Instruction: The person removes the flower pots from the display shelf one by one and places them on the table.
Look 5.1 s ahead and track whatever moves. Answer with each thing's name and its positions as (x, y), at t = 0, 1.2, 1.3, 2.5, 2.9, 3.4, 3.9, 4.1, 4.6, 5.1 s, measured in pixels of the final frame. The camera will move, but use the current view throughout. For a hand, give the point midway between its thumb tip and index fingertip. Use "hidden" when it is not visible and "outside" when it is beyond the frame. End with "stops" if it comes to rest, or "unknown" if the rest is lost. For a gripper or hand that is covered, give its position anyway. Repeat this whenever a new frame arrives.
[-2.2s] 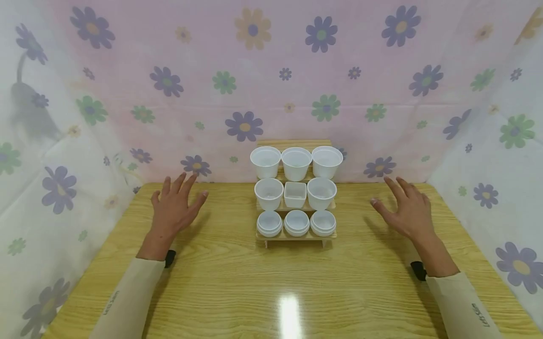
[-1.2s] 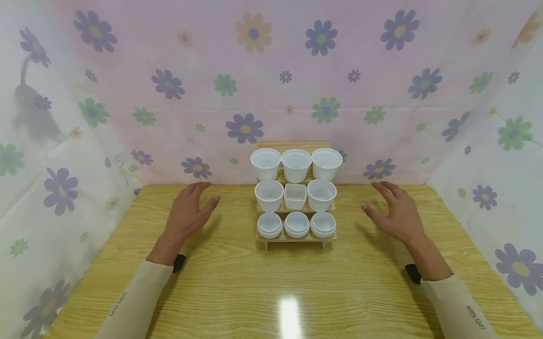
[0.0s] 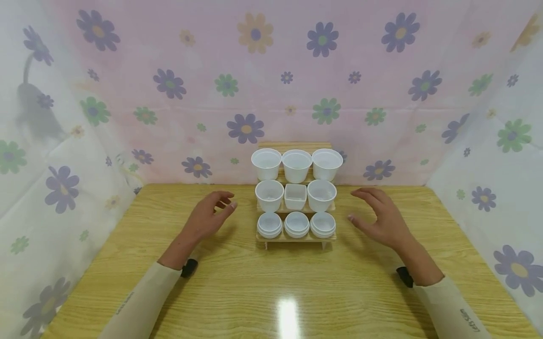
small round white pot: (323, 225) (323, 225) (323, 225) (323, 225) (323, 225) (323, 225) (324, 227) (323, 228) (320, 234) (316, 242)
left hand: (229, 199) (246, 212) (247, 212) (254, 221) stops
right hand: (346, 205) (329, 222) (328, 223) (320, 228) (320, 230) (322, 233) (322, 235) (321, 236) (320, 242) (308, 242)

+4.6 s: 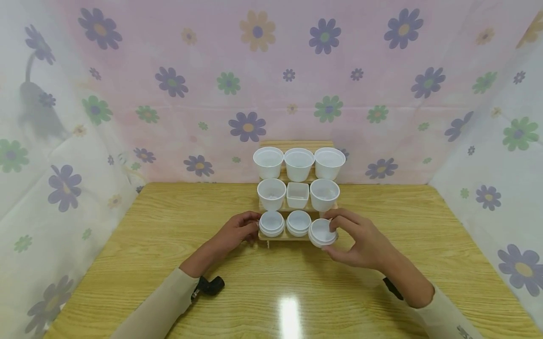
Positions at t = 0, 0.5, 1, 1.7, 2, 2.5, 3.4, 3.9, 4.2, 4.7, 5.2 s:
small round white pot: (322, 233) (318, 241) (304, 252) (285, 260) (282, 260) (277, 261) (273, 262) stops
right hand: (322, 241) (310, 240) (297, 253) (278, 263) (274, 263) (269, 263) (265, 263) stops

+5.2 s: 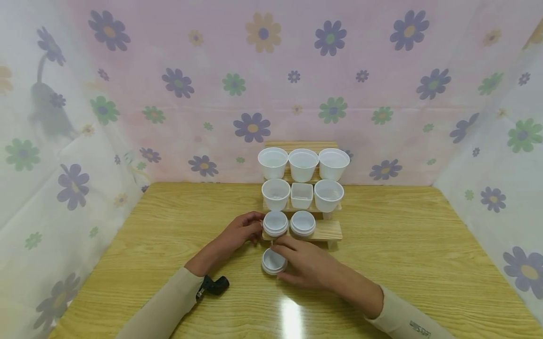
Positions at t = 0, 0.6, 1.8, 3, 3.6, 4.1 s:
right hand: (268, 262) (270, 264) (301, 229) stops

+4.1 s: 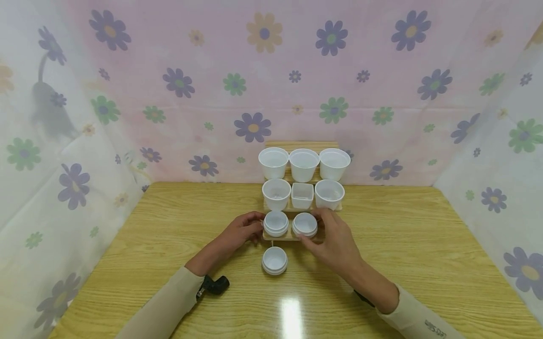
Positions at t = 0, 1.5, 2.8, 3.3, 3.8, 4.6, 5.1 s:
small round white pot: (305, 225) (310, 236) (305, 249) (304, 253) (304, 256) stops
right hand: (300, 226) (302, 237) (297, 251) (297, 256) stops

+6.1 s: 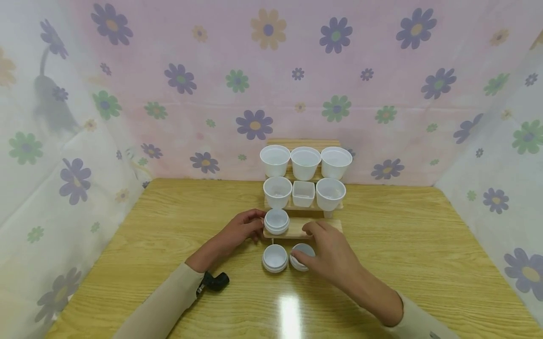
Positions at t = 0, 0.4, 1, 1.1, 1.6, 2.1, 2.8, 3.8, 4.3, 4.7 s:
small round white pot: (277, 221) (277, 221) (277, 221) (277, 221) (277, 221) (276, 221) (278, 222) (283, 224) (289, 227) (293, 230)
right hand: (293, 242) (290, 238) (284, 230) (283, 230) (274, 225) (271, 223) (271, 224) (276, 225) (281, 230) (287, 232)

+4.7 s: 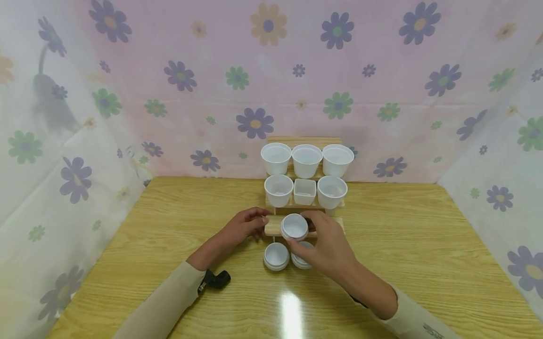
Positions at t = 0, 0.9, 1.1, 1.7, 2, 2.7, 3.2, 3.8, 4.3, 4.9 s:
small round white pot: (294, 228) (308, 232) (312, 234) (323, 235) (326, 238) (332, 245) (333, 249) (333, 251) stops
right hand: (288, 230) (302, 234) (305, 235) (315, 236) (320, 240) (325, 248) (326, 252) stops

